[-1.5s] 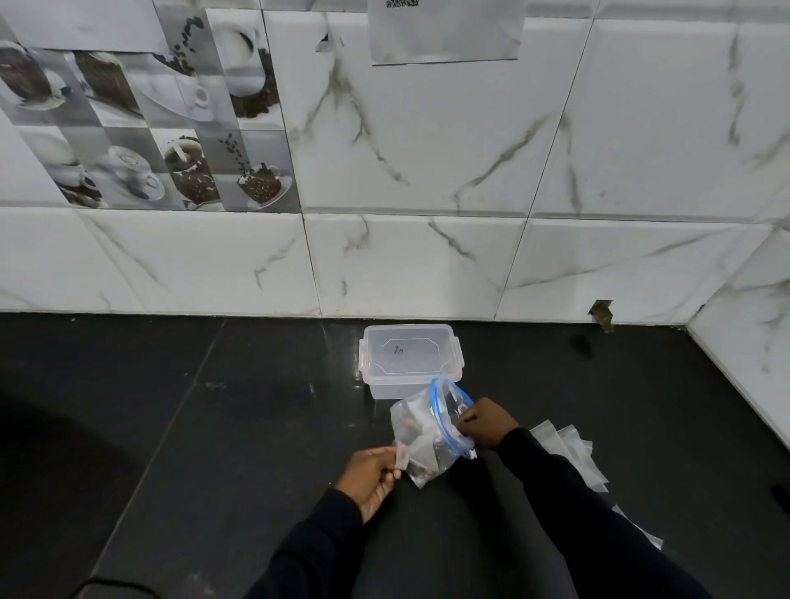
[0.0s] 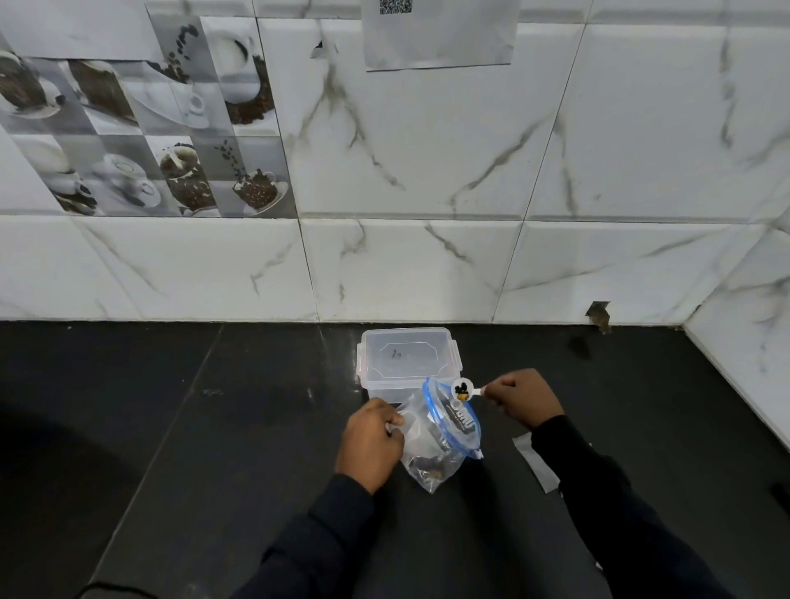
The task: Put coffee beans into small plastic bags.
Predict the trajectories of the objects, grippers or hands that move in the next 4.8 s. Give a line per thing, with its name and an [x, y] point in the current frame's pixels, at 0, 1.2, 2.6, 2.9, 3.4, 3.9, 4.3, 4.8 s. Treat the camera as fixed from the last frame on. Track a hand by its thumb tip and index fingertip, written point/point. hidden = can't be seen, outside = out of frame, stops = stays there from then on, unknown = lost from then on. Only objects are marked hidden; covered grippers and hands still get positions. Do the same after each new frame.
small white plastic spoon: [469, 390] [432, 397] [441, 437] [442, 435] [443, 437] stops
small clear plastic pouch: [412, 432] [417, 432] [431, 493] [428, 505] [414, 511] [435, 501] [436, 484] [438, 507]
left hand: [393, 429]/[402, 426] [413, 417]/[423, 413] [407, 478]/[419, 472] [415, 483]/[418, 483] [408, 488]/[410, 496] [410, 481]/[421, 478] [411, 473]/[421, 463] [413, 487]/[427, 478]
right hand: [488, 392]/[488, 404] [441, 426]/[449, 416] [465, 431]/[481, 433] [461, 428]/[473, 430] [466, 424]/[473, 431] [466, 424]/[472, 431] [462, 432]/[475, 435] [469, 424]/[479, 429]

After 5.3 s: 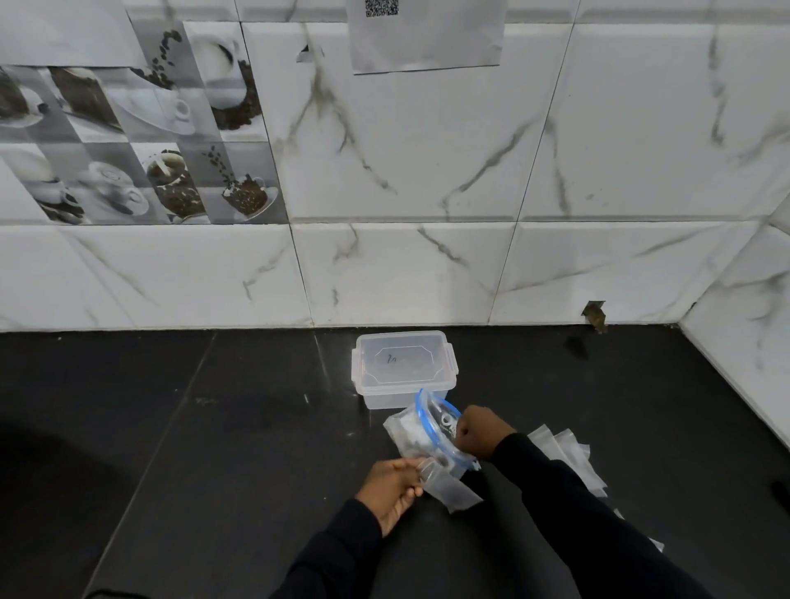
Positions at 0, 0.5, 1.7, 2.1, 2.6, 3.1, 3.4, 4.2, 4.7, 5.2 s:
small white plastic spoon: [449, 437] [458, 427] [421, 414] [460, 408] hidden hidden hidden hidden hidden hidden
small clear plastic pouch: [448, 487] [422, 496] [413, 446] [402, 454] [436, 449] [570, 486] [600, 533] [578, 551] stops
small clear plastic pouch: hidden hidden hidden hidden hidden hidden hidden [564, 458] [531, 455] [532, 432]
left hand: [418, 484]/[431, 471] [410, 486]/[399, 475] [398, 432]/[411, 428] [386, 439]/[399, 438] [425, 423]/[437, 423] [579, 479]/[574, 487] [613, 523]/[607, 535] [563, 485]/[547, 486] [483, 442]/[472, 450] [523, 403]/[522, 422]
right hand: [469, 435]/[473, 442] [470, 428]/[484, 433] [442, 436]/[444, 430] [476, 404]/[474, 412] [455, 442]/[453, 427] [618, 476]/[623, 456] [646, 540]/[648, 534] [605, 470]/[615, 466] [550, 451]/[545, 433] [540, 428]/[545, 432]

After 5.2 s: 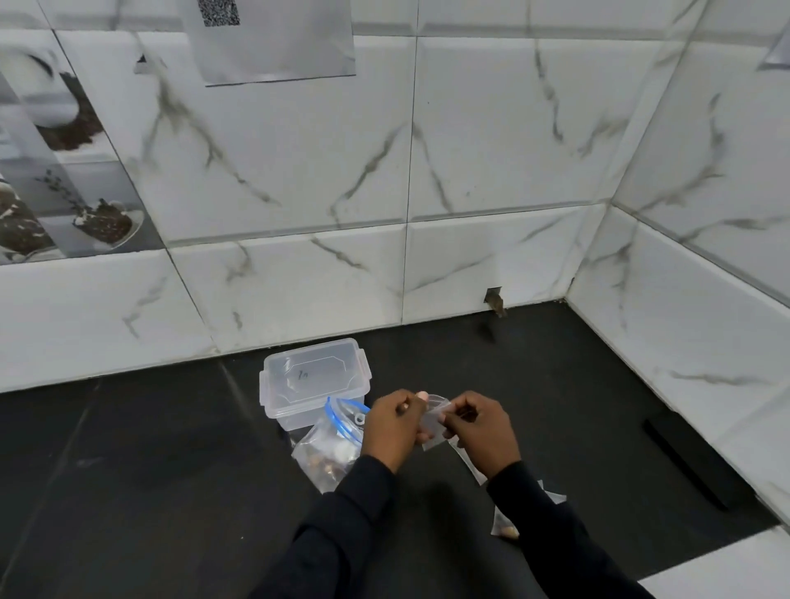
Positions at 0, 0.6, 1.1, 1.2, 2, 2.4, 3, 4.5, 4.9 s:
large clear zip bag with blue seal: [332, 445] [332, 445] [342, 455] [344, 453] [350, 427] [349, 424] [334, 428] [347, 430] [336, 439]
small white plastic spoon: hidden hidden [349, 444] [353, 442] [369, 437] [373, 410] [348, 437] [380, 427] [377, 427]
small clear plastic pouch: [433, 421] [330, 435] [310, 467] [315, 463] [315, 435] [316, 443] [304, 416] [342, 487] [348, 492]
left hand: [423, 395]/[426, 413] [319, 428]/[325, 427] [283, 466]/[294, 460] [286, 461]/[297, 454] [295, 441]/[310, 418] [298, 449]/[316, 427] [284, 428]/[299, 405] [316, 499]/[336, 481] [321, 504]/[326, 499]
right hand: [442, 416]/[447, 418] [381, 393]/[382, 396] [373, 435]/[362, 438] [374, 432]/[372, 437] [395, 427]/[387, 425] [379, 417]/[371, 412] [368, 429]/[361, 425] [389, 427]/[391, 439] [382, 435]/[382, 439]

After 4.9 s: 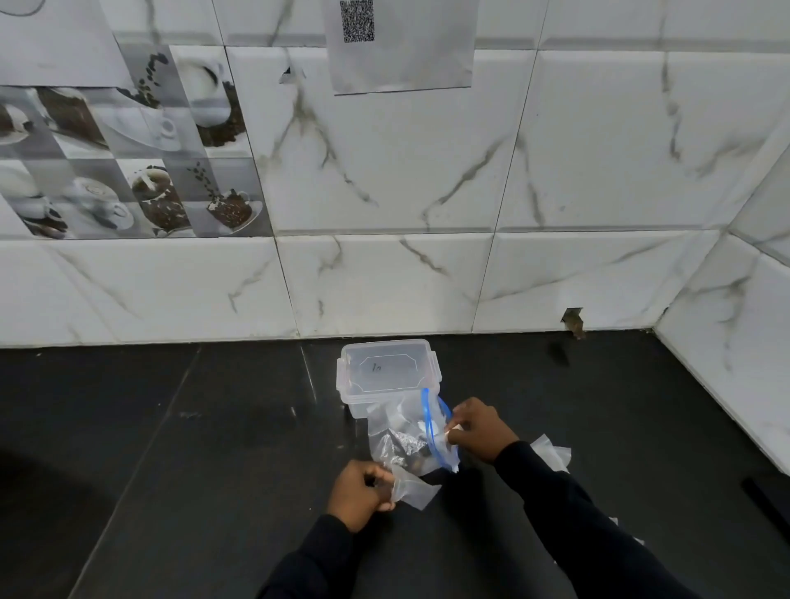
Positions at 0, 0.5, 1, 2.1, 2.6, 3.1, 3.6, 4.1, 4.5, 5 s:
large clear zip bag with blue seal: [413, 433] [431, 432] [431, 432] [431, 432] [431, 432] [411, 434] [419, 429] [413, 432] [409, 439] [414, 432]
small white plastic spoon: [447, 430] [455, 427] [488, 413] [450, 428] [487, 405] [429, 429] [448, 433] [427, 433] [429, 445] [449, 435]
small clear plastic pouch: [413, 488] [407, 462] [429, 461] [434, 454] [411, 467] [401, 510] [409, 474] [401, 503] [404, 517] [421, 495]
left hand: [387, 493]/[392, 490] [383, 462]/[393, 458] [407, 447]/[421, 441] [431, 433]/[427, 421] [399, 453]/[401, 445] [386, 501]/[402, 493] [396, 476]/[407, 459] [391, 493]/[401, 485] [400, 503]/[409, 496] [399, 492]/[418, 472]
right hand: [451, 438]/[450, 442] [471, 426]/[469, 438] [504, 422]/[503, 425] [463, 454]/[456, 445] [499, 420]/[495, 417] [451, 439]/[447, 446] [450, 439]/[453, 452] [447, 422]/[459, 430] [447, 440]/[455, 448] [451, 437]/[452, 439]

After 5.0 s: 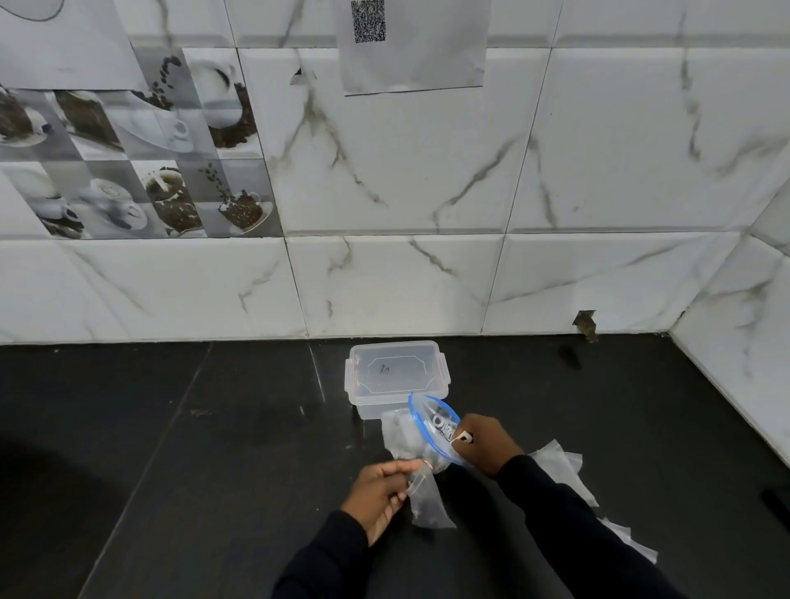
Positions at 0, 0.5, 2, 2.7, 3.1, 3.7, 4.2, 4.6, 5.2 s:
large clear zip bag with blue seal: [422, 435] [422, 438] [435, 449] stops
small white plastic spoon: [458, 438] [439, 448] [446, 410] [466, 428] [428, 450] stops
small clear plastic pouch: [428, 499] [417, 510] [446, 444] [406, 465] [414, 468] [463, 420] [523, 397] [662, 458] [666, 555]
left hand: [406, 495]/[426, 475] [413, 495]/[420, 486] [425, 419]/[430, 412] [386, 456]/[399, 445] [393, 453]/[407, 447] [445, 400]/[444, 389] [475, 368]/[473, 379] [572, 439]/[572, 447] [593, 547]/[575, 540]
right hand: [460, 440]/[460, 443] [460, 438]/[466, 449] [460, 433]/[462, 419] [493, 423]/[487, 440] [465, 402]/[469, 424] [460, 403]/[463, 400] [504, 368]/[498, 377] [613, 436]/[610, 449] [633, 549]/[635, 543]

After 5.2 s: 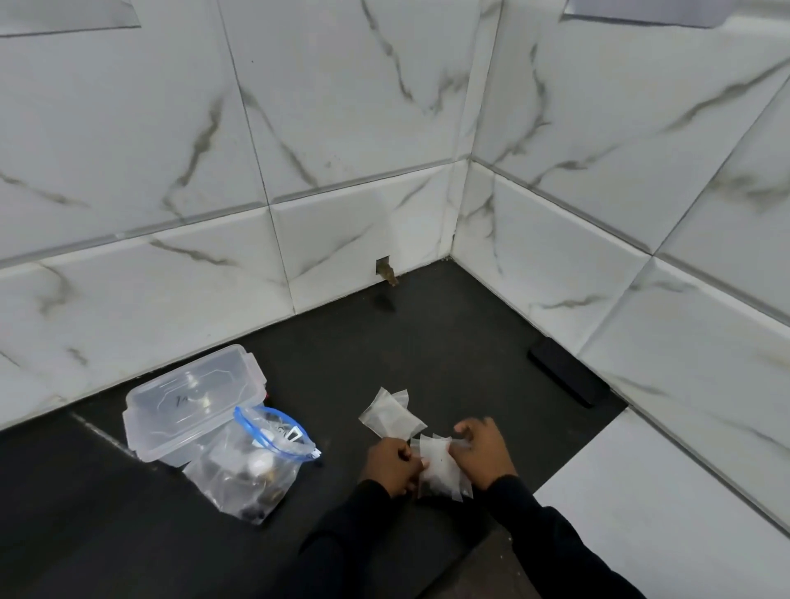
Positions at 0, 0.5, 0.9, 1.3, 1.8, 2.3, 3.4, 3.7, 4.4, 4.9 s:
large clear zip bag with blue seal: [251, 464] [251, 464] [251, 464] [251, 464] [251, 464] [241, 468] [217, 464] [196, 473] [203, 498] [203, 498]
small white plastic spoon: [262, 462] [262, 462] [262, 462] [262, 462] [262, 462] [259, 457] [275, 435] [271, 425] [287, 418] [241, 421]
small clear plastic pouch: [441, 466] [399, 502] stops
small clear plastic pouch: [390, 416] [378, 427] [344, 396] [329, 392] [250, 421] [226, 555] [231, 479] [251, 516] [230, 520] [238, 483]
left hand: [425, 464]/[410, 468] [358, 427]/[352, 438] [328, 380]/[329, 386] [315, 387]/[326, 383] [218, 419]/[247, 405] [191, 566]/[209, 553] [213, 484]/[232, 476] [218, 526]/[237, 519] [198, 519]/[205, 512] [223, 444]/[230, 440]
right hand: [452, 448]/[453, 441] [389, 417]/[392, 421] [360, 398]/[365, 401] [344, 403]/[343, 400] [268, 391]/[284, 395] [293, 433]/[289, 444] [278, 447]/[277, 462] [275, 434]/[272, 445] [299, 417]/[309, 428] [251, 421]/[250, 432]

